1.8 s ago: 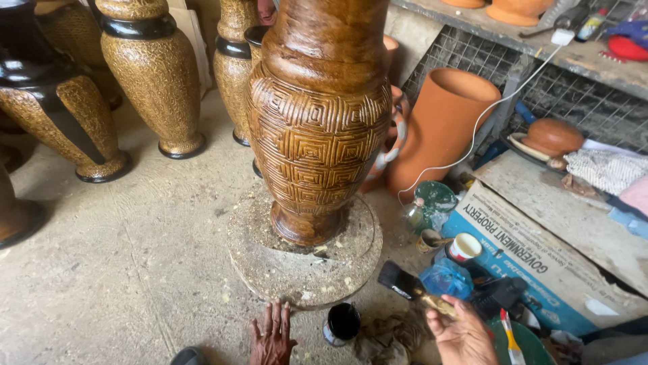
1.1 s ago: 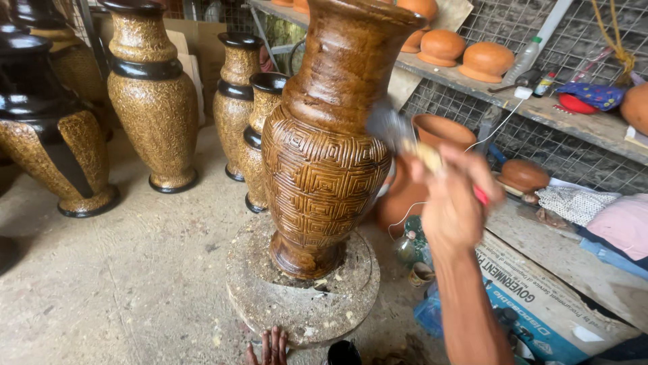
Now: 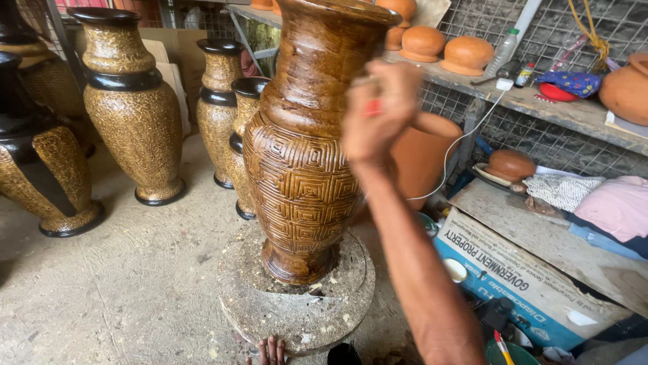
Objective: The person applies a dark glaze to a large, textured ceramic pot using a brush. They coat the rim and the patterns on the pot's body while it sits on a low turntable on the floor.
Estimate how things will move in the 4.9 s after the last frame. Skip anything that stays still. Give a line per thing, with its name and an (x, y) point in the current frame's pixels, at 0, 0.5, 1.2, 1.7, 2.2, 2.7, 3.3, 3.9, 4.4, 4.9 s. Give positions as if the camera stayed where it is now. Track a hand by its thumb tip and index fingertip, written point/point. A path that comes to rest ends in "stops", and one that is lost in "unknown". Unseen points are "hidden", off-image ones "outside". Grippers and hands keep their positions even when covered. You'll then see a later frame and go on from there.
paintbrush with black bristles and red-tipped handle: (371, 91) (398, 88) (354, 146) (382, 171) (392, 191) (391, 213) (345, 234) (304, 271) (298, 288) (301, 291)
left hand: (271, 344)/(270, 328) (274, 346)/(272, 330) (279, 353)/(271, 332) outside/(271, 339) outside/(272, 343) outside/(271, 346) outside/(273, 345) outside/(273, 347) outside/(275, 349) outside/(275, 350)
right hand: (365, 83)/(366, 74) (411, 85)/(414, 75) (352, 139)/(349, 131) (384, 163)/(379, 158) (401, 193)/(395, 189) (406, 220)/(407, 214) (332, 253)/(331, 251) (312, 288)/(310, 286) (312, 299)/(310, 298) (309, 307)/(308, 305)

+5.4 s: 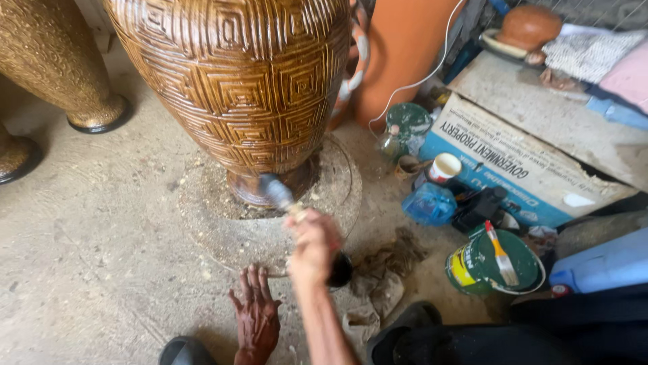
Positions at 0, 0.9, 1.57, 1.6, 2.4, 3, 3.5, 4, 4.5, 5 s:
paintbrush with black bristles and red-tipped handle: (295, 210) (270, 215) (274, 211) (282, 210) (326, 191) (319, 203) (340, 205) (340, 154) outside outside
large brown vase with carved square pattern: (241, 59) (241, 59) (241, 59) (241, 59) (241, 59) (241, 59) (271, 56) (235, 18) (232, 11) outside
left hand: (277, 306)/(261, 272) (270, 302)/(257, 275) (271, 306)/(252, 271) (271, 307)/(252, 272) (276, 307)/(257, 273) (268, 299)/(255, 269) (259, 301)/(240, 264) (252, 293)/(232, 256) (240, 272)/(227, 247) (243, 278)/(230, 245)
right hand: (303, 225)/(305, 221) (269, 223)/(266, 223) (291, 216)/(291, 214) (291, 215)/(291, 213) (327, 194)/(329, 193) (328, 210)/(328, 204) (345, 205)/(347, 203) (365, 169)/(363, 156) outside outside

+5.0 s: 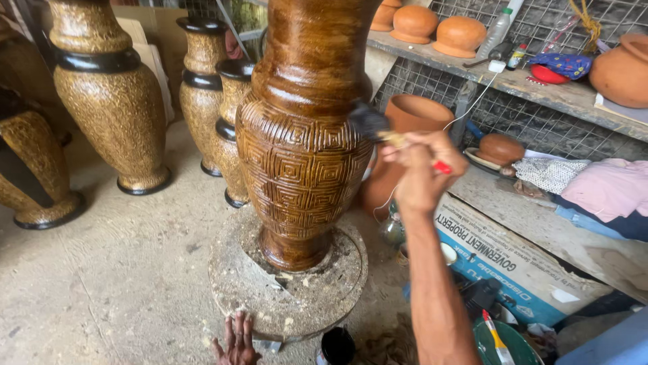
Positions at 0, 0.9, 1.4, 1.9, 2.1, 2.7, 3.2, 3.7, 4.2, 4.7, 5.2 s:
paintbrush with black bristles and red-tipped handle: (394, 139) (335, 84) (362, 67) (387, 52) (322, 58) (372, 37) (327, 62) (361, 113) (346, 174) (352, 200) (356, 216)
left hand: (253, 350)/(246, 314) (252, 329)/(250, 306) (249, 329)/(248, 309) (247, 329)/(248, 310) (246, 327)/(247, 308) (246, 325)/(246, 306) (246, 326)/(245, 307) (250, 332)/(246, 308) (261, 358)/(246, 315) (259, 361)/(245, 319) (256, 364)/(242, 323)
right hand: (416, 141)/(409, 139) (340, 102)/(339, 94) (357, 75)/(362, 65) (404, 52)/(407, 49) (339, 73)/(336, 65) (404, 50)/(398, 44) (352, 75)/(351, 69) (379, 131)/(370, 127) (350, 198)/(342, 192) (348, 222)/(345, 219) (356, 233)/(356, 229)

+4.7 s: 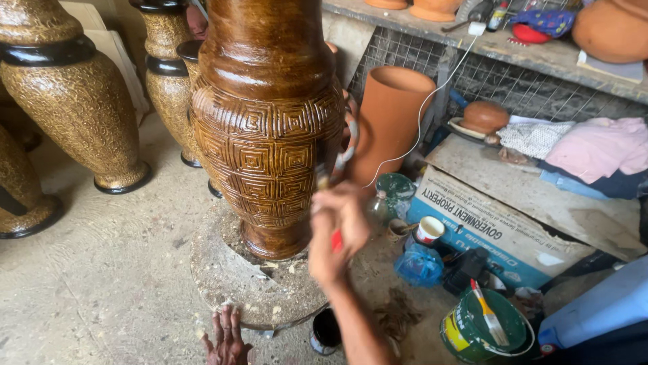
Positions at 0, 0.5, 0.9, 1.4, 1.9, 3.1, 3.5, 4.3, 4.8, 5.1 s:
paintbrush with black bristles and red-tipped handle: (324, 186) (331, 201) (358, 174) (353, 197) (358, 205) (365, 212) (350, 235) (301, 270) (297, 272) (339, 239)
large brown vase with carved square pattern: (268, 132) (268, 132) (268, 132) (268, 132) (268, 132) (268, 132) (268, 132) (268, 132) (268, 132) (275, 150)
left hand: (251, 348)/(233, 309) (247, 351)/(230, 313) (247, 350)/(230, 312) (247, 351)/(232, 312) (247, 352)/(230, 314) (250, 353)/(232, 317) (248, 353)/(231, 317) (244, 350)/(228, 314) (231, 349)/(216, 314) (220, 347)/(209, 310)
right hand: (322, 209)/(318, 206) (332, 219)/(332, 215) (363, 188)/(364, 184) (355, 210)/(356, 205) (365, 216)/(365, 213) (372, 226)/(376, 222) (359, 240)/(360, 241) (312, 276)/(312, 272) (312, 272)/(313, 269) (347, 245)/(349, 245)

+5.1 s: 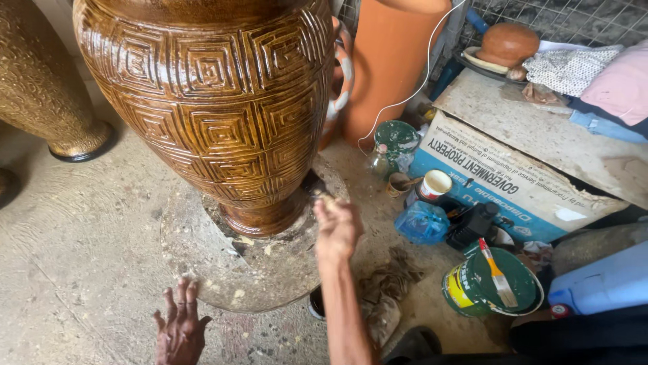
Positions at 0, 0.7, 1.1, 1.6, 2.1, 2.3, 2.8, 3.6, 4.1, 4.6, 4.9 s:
paintbrush with black bristles and red-tipped handle: (325, 199) (288, 240) (306, 212) (331, 199) (333, 204) (305, 239) (319, 230) (293, 204) (280, 187) (265, 158) (266, 131)
large brown vase with carved square pattern: (218, 89) (221, 83) (222, 88) (217, 80) (207, 74) stops
left hand: (210, 316)/(191, 281) (219, 308)/(198, 277) (224, 313)/(200, 282) (219, 311)/(195, 283) (213, 307)/(191, 277) (212, 305)/(188, 278) (214, 308)/(194, 278) (215, 308)/(194, 278) (211, 306)/(192, 276) stops
right hand: (336, 206)/(338, 206) (307, 241)/(307, 238) (300, 215)/(297, 216) (335, 200)/(333, 199) (341, 206)/(340, 202) (299, 237)/(295, 240) (311, 236)/(309, 236) (308, 218)/(313, 212) (304, 201)/(303, 197) (296, 172)/(291, 168) (262, 154)/(254, 148)

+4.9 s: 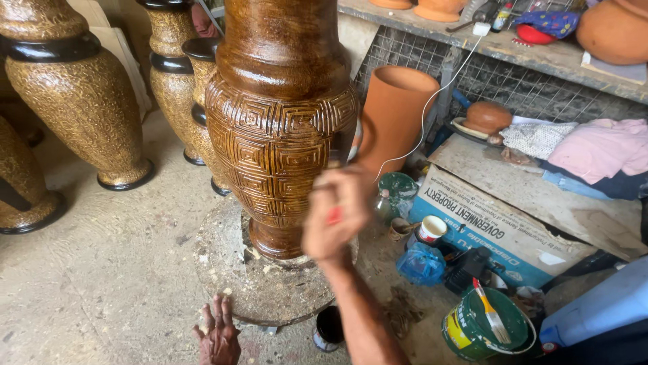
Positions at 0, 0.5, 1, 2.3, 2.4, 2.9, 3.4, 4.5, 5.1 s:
paintbrush with black bristles and red-tipped handle: (335, 170) (393, 120) (358, 91) (329, 232) (327, 249) (267, 176) (286, 232) (342, 47) (350, 20)
right hand: (330, 185)/(328, 180) (401, 109)/(393, 111) (379, 66)/(370, 79) (332, 245)/(329, 250) (329, 257)/(325, 260) (256, 208)/(258, 208) (287, 256)/(286, 259) (341, 29)/(333, 39) (358, 11)/(354, 14)

